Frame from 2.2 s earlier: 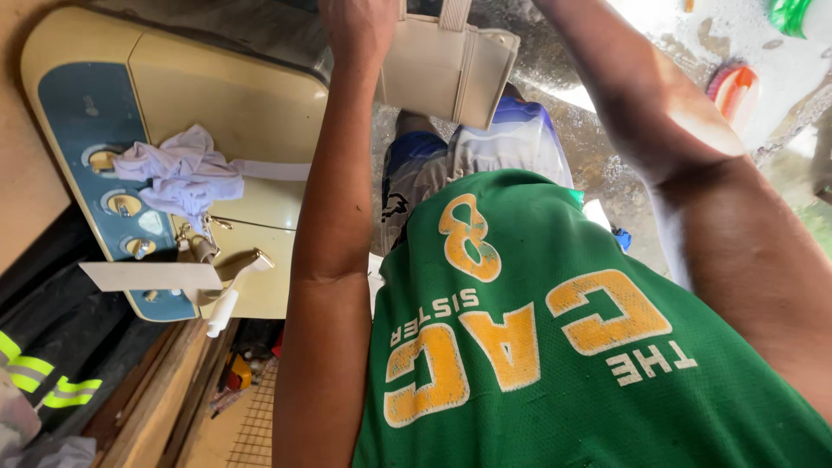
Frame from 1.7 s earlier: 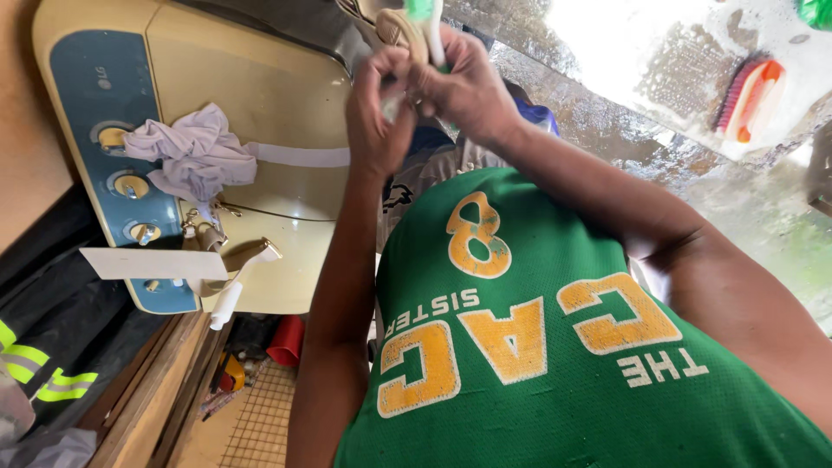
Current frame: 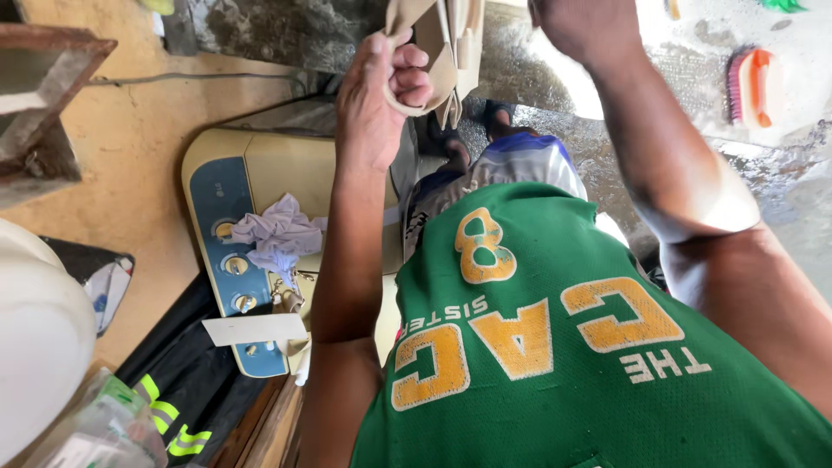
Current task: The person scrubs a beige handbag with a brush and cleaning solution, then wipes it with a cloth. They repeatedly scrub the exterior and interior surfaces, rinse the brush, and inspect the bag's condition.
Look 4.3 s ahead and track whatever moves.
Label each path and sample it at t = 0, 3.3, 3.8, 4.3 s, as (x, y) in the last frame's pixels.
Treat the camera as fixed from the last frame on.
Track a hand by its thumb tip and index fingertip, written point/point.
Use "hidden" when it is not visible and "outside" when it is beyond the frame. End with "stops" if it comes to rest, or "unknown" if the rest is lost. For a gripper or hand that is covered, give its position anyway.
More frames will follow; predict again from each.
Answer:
white scrub brush with green bristles: hidden hidden outside (460, 3)
left hand: (372, 40)/(399, 32) (416, 73)/(409, 23) (420, 57)/(413, 5) (413, 70)/(408, 12)

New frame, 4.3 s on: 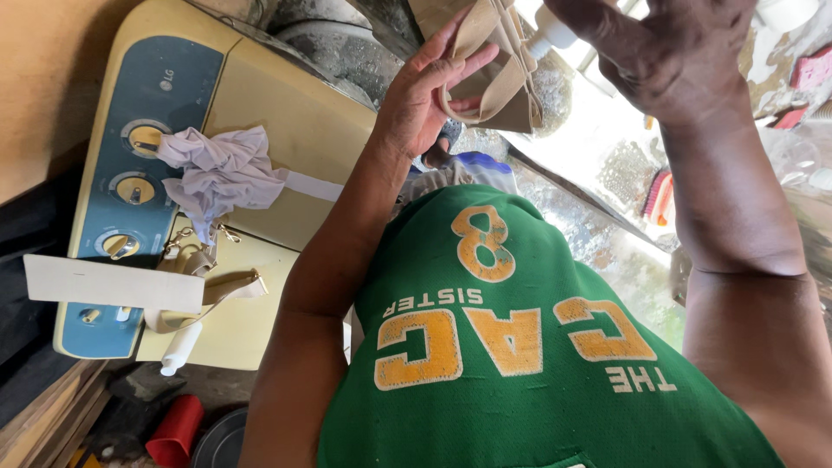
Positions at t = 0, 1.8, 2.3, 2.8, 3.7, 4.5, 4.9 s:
beige handbag: (484, 62) (467, 36) (463, 31) (463, 32) (468, 73) (463, 72) (473, 89)
white scrub brush with green bristles: (553, 32) hidden hidden hidden (466, 52) (440, 82) (471, 42)
left hand: (454, 64)/(465, 12) (442, 80)/(460, 60) (434, 71)/(441, 53) (432, 67)/(436, 31) (439, 99)/(426, 26) (432, 114)/(429, 34) (429, 118)/(429, 31)

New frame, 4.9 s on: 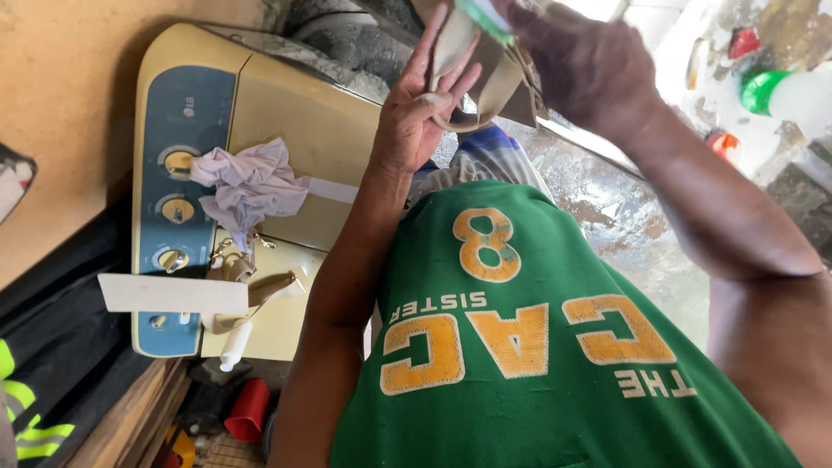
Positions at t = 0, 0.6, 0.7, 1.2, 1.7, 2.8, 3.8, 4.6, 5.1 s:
beige handbag: (491, 68) (496, 66) (486, 62) (487, 65) (482, 63) (463, 55) outside (467, 45) (456, 42)
white scrub brush with green bristles: (485, 17) (517, 16) (528, 22) (497, 144) (490, 118) (527, 88) hidden (505, 10) (517, 26)
left hand: (448, 104)/(441, 11) (446, 103)/(436, 24) (455, 106)/(452, 49) (461, 129)/(465, 51) (452, 130)/(453, 53) (415, 133)/(411, 62) outside (374, 3)/outside (385, 27)/outside
right hand: (522, 67)/(488, 24) (544, 61)/(524, 22) (566, 61)/(560, 14) (550, 135)/(501, 113) (543, 142)/(497, 116) (504, 45)/(508, 21) outside (521, 42)/(500, 4) (540, 84)/(552, 35)

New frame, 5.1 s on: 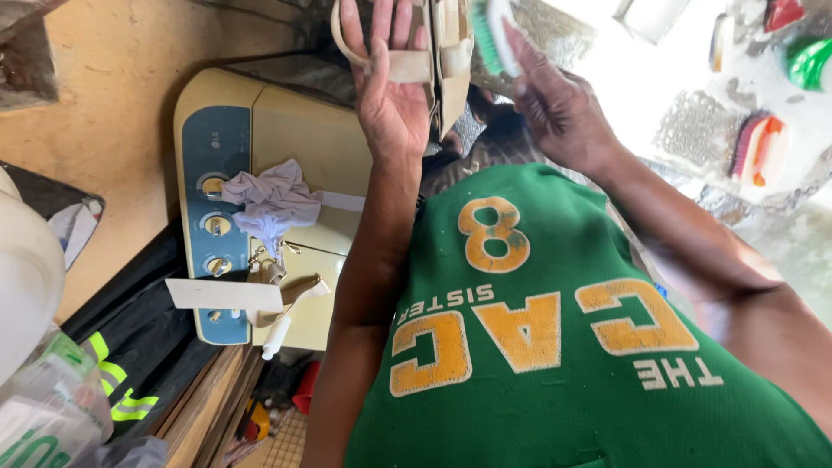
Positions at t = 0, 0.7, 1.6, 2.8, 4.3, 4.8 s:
beige handbag: (445, 55) (489, 29) (486, 37) (484, 49) (467, 82) (478, 70)
white scrub brush with green bristles: (495, 36) (400, 33) (449, 62) (434, 75) (472, 24) (486, 19)
left hand: (371, 52)/(348, 6) (378, 33)/outside (369, 21)/outside (369, 54)/outside (368, 45)/(419, 15) (371, 52)/(416, 10)
right hand: (529, 90)/(528, 43) (461, 90)/(432, 43) (511, 79)/(463, 65) (484, 102)/(441, 73) (501, 74)/(473, 14) unknown

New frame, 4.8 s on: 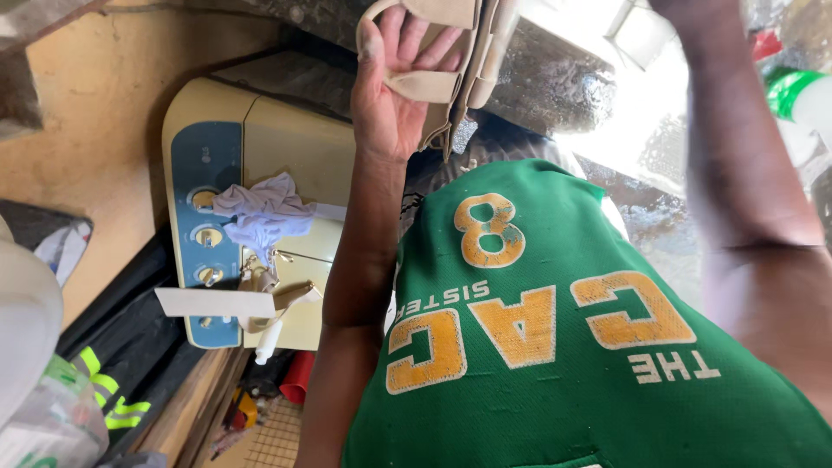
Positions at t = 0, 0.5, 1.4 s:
white scrub brush with green bristles: (481, 7) (499, 2) (499, 17)
left hand: (362, 39)/outside (339, 43)/outside (332, 45)/outside

